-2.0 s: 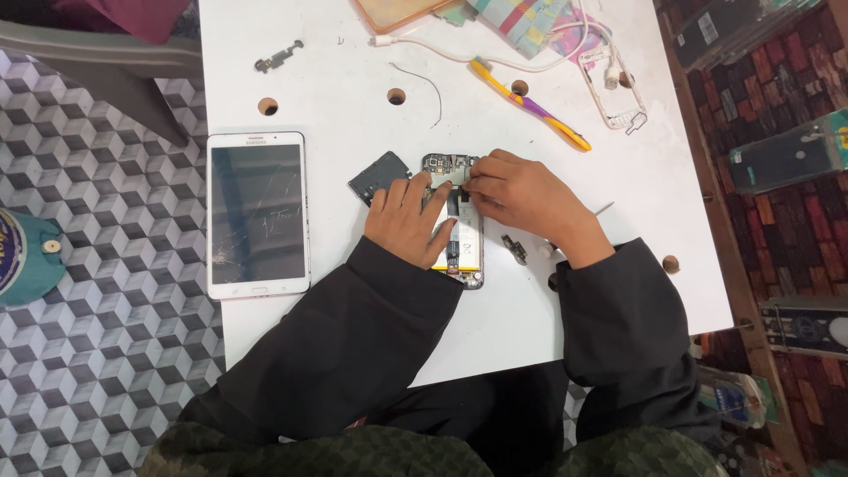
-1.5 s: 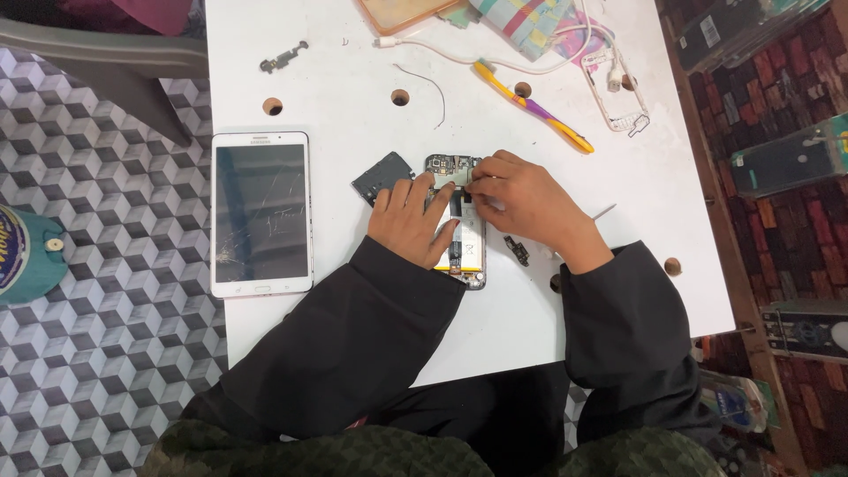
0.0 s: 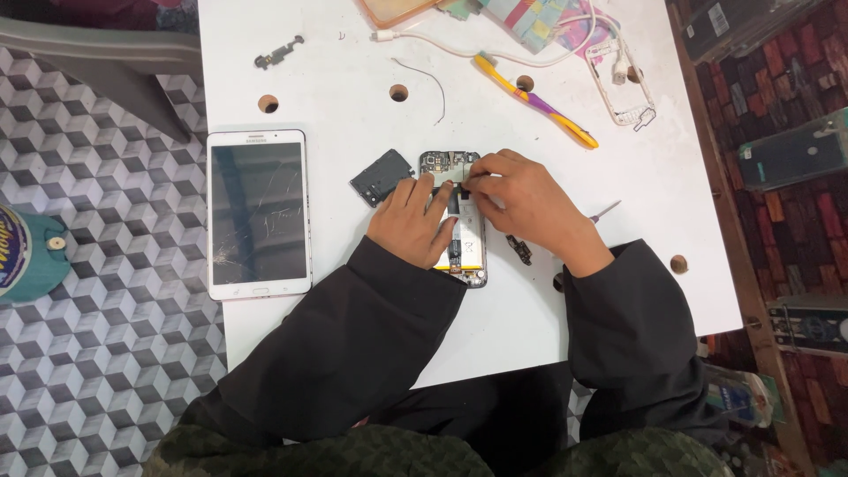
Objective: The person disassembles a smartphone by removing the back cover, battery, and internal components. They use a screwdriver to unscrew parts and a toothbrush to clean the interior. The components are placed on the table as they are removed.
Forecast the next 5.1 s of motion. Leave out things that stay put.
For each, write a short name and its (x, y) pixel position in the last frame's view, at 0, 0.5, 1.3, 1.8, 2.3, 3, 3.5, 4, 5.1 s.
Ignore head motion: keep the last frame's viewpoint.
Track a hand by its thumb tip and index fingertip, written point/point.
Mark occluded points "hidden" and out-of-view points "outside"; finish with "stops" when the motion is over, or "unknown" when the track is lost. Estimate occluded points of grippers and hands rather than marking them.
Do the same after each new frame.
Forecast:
left hand: (452, 221)/(447, 184) (451, 225)/(447, 184) (451, 223)/(453, 186) (443, 220)/(446, 188) (450, 220)/(444, 184) (447, 214)/(440, 181) (455, 222)/(445, 186) (465, 231)/(461, 180) (390, 165)/(394, 141)
right hand: (481, 200)/(469, 190) (484, 199)/(467, 187) (489, 180)/(466, 170) (491, 182)/(467, 169) (484, 194)/(461, 188) (493, 193)/(464, 191) (499, 189)/(457, 187) (528, 163)/(494, 154) (581, 120)/(558, 116)

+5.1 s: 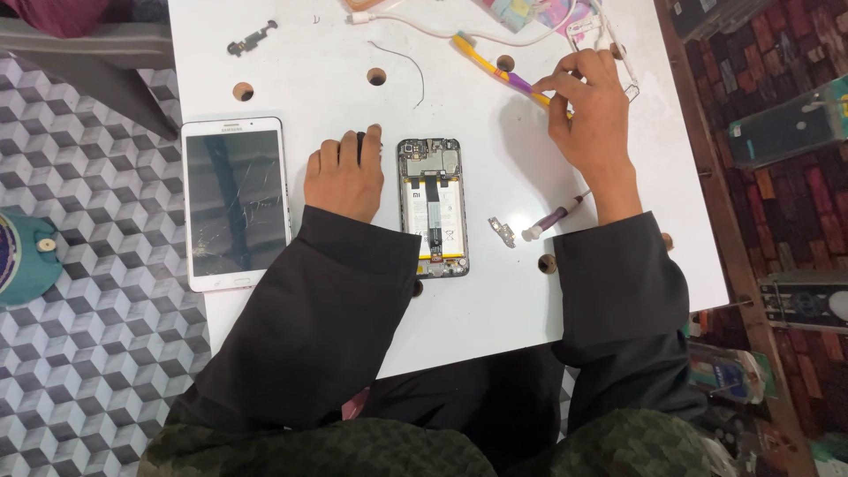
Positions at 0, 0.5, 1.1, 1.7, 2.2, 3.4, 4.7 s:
black plastic motherboard cover: (360, 143) (388, 152) (419, 148) (420, 153) (422, 153) (422, 155) (435, 163)
purple and white screwdriver: (556, 216) (556, 216) (556, 216) (556, 216) (556, 216) (544, 209) (506, 64)
left hand: (371, 148)/(373, 123) (380, 134)/(378, 113) (409, 163)/(399, 119) (402, 162)/(400, 134) (403, 163)/(402, 139) (438, 160)/(428, 144) (443, 167)/(437, 143)
right hand: (564, 95)/(540, 91) (487, 131)/(459, 112) (449, 168)/(421, 125) (454, 153)/(432, 126) (456, 154)/(432, 126) (566, 213)/(563, 188) (502, 115)/(506, 100)

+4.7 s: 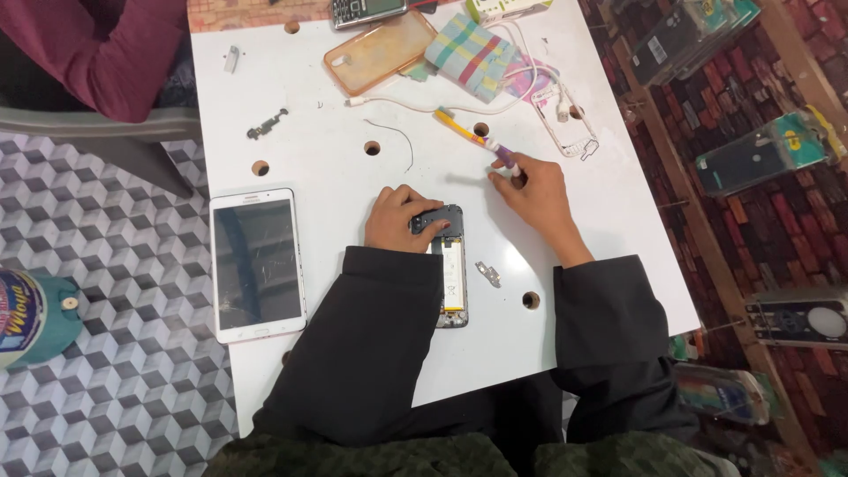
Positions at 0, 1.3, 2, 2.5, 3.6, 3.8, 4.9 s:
purple and white screwdriver: (500, 152) (507, 201) (481, 192) (474, 190) (454, 199) stops
left hand: (448, 226)/(441, 206) (449, 212)/(446, 203) (434, 221)/(434, 218) (432, 220)/(427, 217) (432, 224)/(431, 215) (432, 226)/(432, 218) (423, 226)/(432, 219)
right hand: (496, 178)/(498, 165) (463, 204)/(456, 209) (477, 183)/(470, 173) (480, 189)/(506, 147) (460, 204)/(473, 169) (454, 201)/(467, 160) (452, 205)/(463, 167)

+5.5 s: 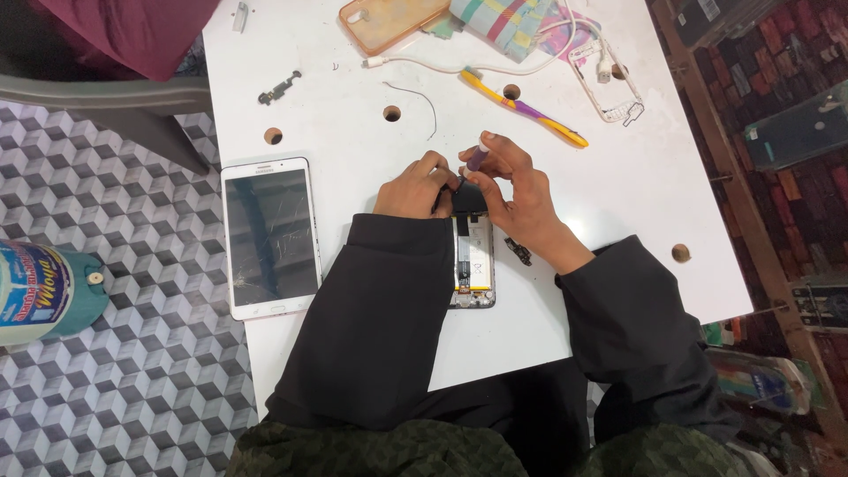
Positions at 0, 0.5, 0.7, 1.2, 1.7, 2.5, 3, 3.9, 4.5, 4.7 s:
left hand: (443, 196)/(451, 191) (447, 195)/(450, 190) (457, 197)/(452, 190) (458, 196)/(454, 187) (455, 195)/(454, 187) (449, 211)/(455, 172) (455, 217)/(460, 182) (459, 216)/(450, 183) (453, 217)/(457, 178) (452, 218)/(459, 172)
right hand: (473, 174)/(488, 134) (474, 176)/(488, 137) (473, 177)/(487, 138) (474, 177)/(486, 137) (471, 178)/(483, 139) (457, 165)/(484, 127) (452, 171)/(483, 145) (446, 177)/(477, 148) (474, 172)/(480, 138) (466, 176)/(489, 137)

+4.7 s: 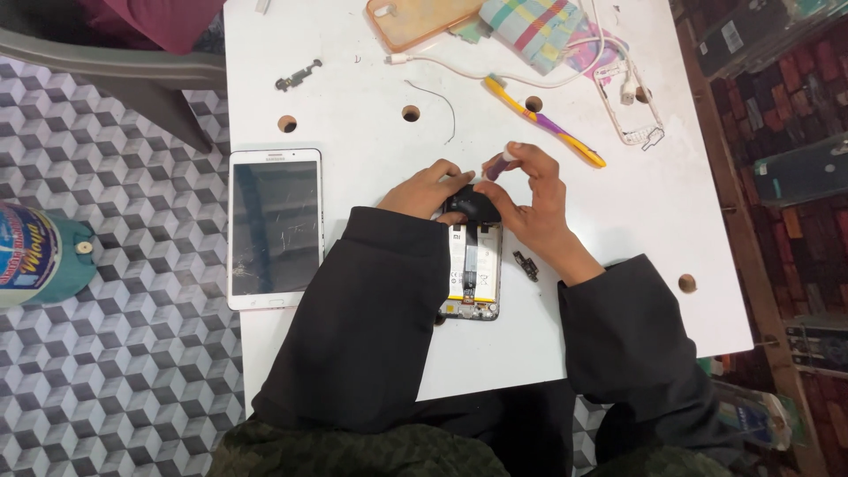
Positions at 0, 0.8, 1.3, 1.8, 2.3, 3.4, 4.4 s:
opened smartphone body: (472, 252) (462, 233) (456, 213) (463, 206) (474, 194) (471, 167) (470, 168)
white phone battery with yellow edges: (472, 262) (465, 243) (460, 224) (464, 215) (475, 203) (474, 177) (471, 176)
black plastic motherboard cover: (473, 204) (463, 185) (456, 168) (463, 159) (471, 149) (463, 121) (463, 122)
purple and white screwdriver: (493, 168) (525, 159) (644, 115) (675, 136) (549, 223) (535, 198) (496, 187)
small metal bracket: (526, 265) (526, 265) (526, 265) (526, 265) (527, 260) (511, 216) hidden
left hand: (462, 222)/(473, 177) (448, 207)/(452, 180) (444, 188)/(445, 173) (466, 254)/(452, 161) (476, 264)/(467, 151) (473, 195)/(473, 143) (470, 193)/(463, 136)
right hand: (482, 182)/(512, 145) (515, 166)/(546, 120) (647, 116)/(647, 84) (646, 134)/(647, 121) (537, 268)/(555, 231) (515, 211)/(509, 199) (497, 189)/(481, 163)

